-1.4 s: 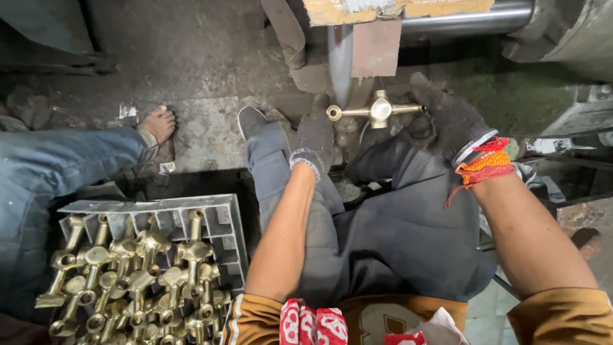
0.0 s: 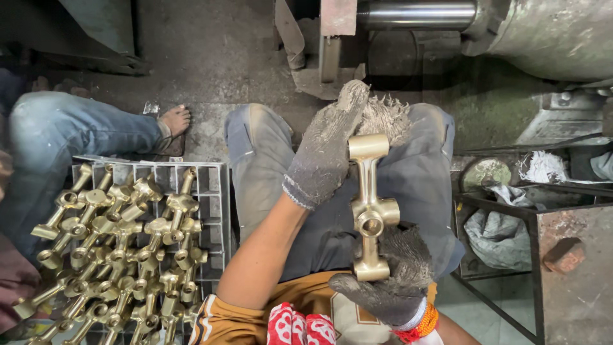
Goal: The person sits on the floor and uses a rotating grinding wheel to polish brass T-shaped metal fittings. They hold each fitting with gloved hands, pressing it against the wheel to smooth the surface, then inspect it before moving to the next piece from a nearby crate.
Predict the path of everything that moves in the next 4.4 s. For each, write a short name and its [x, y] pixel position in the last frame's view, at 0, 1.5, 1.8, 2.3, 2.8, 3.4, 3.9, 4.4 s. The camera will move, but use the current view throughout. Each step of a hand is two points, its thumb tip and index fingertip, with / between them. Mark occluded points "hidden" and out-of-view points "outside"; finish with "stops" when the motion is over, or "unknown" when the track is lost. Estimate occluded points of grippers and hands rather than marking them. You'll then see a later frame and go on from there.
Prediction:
brass cross-shaped fitting: [370, 211] [353, 96] [357, 95] [352, 84] [351, 85] [351, 89] [353, 88] [353, 103]
frayed grey rag: [385, 117] hidden hidden [306, 86] hidden hidden hidden hidden
left hand: [349, 132]/[361, 98] [310, 101]/[312, 92] [317, 104]/[318, 94] [297, 101]/[303, 77] [314, 90]/[313, 74] [307, 78]/[313, 98] [306, 73]/[319, 94] [302, 97]/[307, 116]
right hand: [332, 280]/[361, 255] [381, 64]/[369, 85] [384, 65]/[380, 89] [389, 67]/[385, 63] [379, 88]/[371, 75] [373, 82]/[369, 77] [375, 72]/[372, 80] [385, 87]/[393, 79]

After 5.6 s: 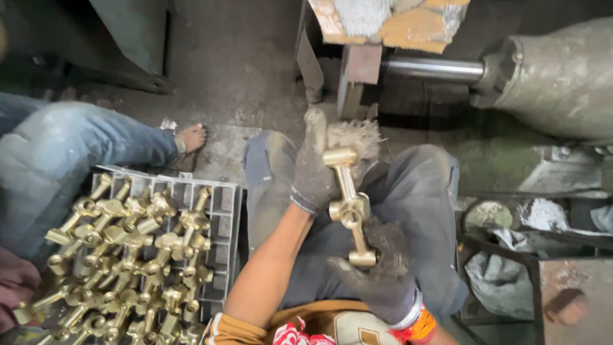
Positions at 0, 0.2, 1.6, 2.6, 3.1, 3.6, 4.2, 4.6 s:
brass cross-shaped fitting: [351, 208] [369, 234] [355, 143] stops
frayed grey rag: [354, 137] [385, 155] hidden hidden hidden hidden hidden hidden
left hand: [325, 136]/[342, 126] [355, 151]/[354, 123] [306, 155]/[314, 130] [321, 134]/[319, 134] [320, 144]/[319, 122] [310, 154]/[317, 127] [315, 146]/[315, 149] [311, 140]/[311, 141]
right hand: [332, 258]/[365, 228] [337, 289]/[365, 270] [382, 148]/[384, 144] [381, 136]/[380, 139] [386, 148]/[383, 134] [389, 145]/[383, 132] [381, 128]/[378, 137] [375, 137]/[383, 125]

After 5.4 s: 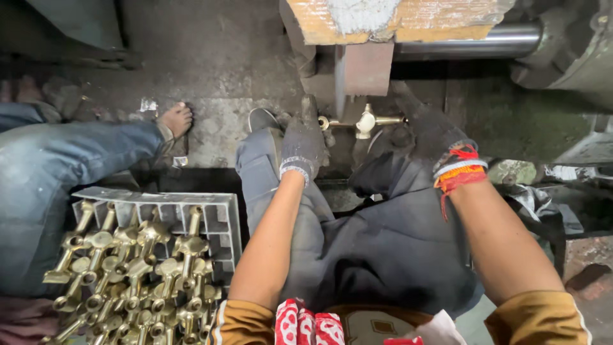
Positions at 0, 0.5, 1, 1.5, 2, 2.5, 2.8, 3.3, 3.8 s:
brass cross-shaped fitting: [366, 122] [370, 218] [424, 306] [416, 307] [408, 300] [368, 288] [373, 288] [393, 235] [361, 132]
frayed grey rag: hidden [340, 130] [450, 189] [438, 195] [428, 182] [370, 165] [377, 168] [341, 165] hidden
left hand: [309, 105]/[320, 127] [325, 163]/[306, 127] [401, 215]/[411, 184] [401, 208]/[409, 180] [399, 211]/[393, 168] [337, 188]/[336, 159] [348, 193]/[339, 164] [320, 182]/[329, 155] [307, 104]/[319, 124]
right hand: [398, 88]/[383, 101] [358, 280]/[381, 243] outside outside outside outside outside/[375, 343] [419, 266]/[436, 260] [391, 122]/[387, 123]

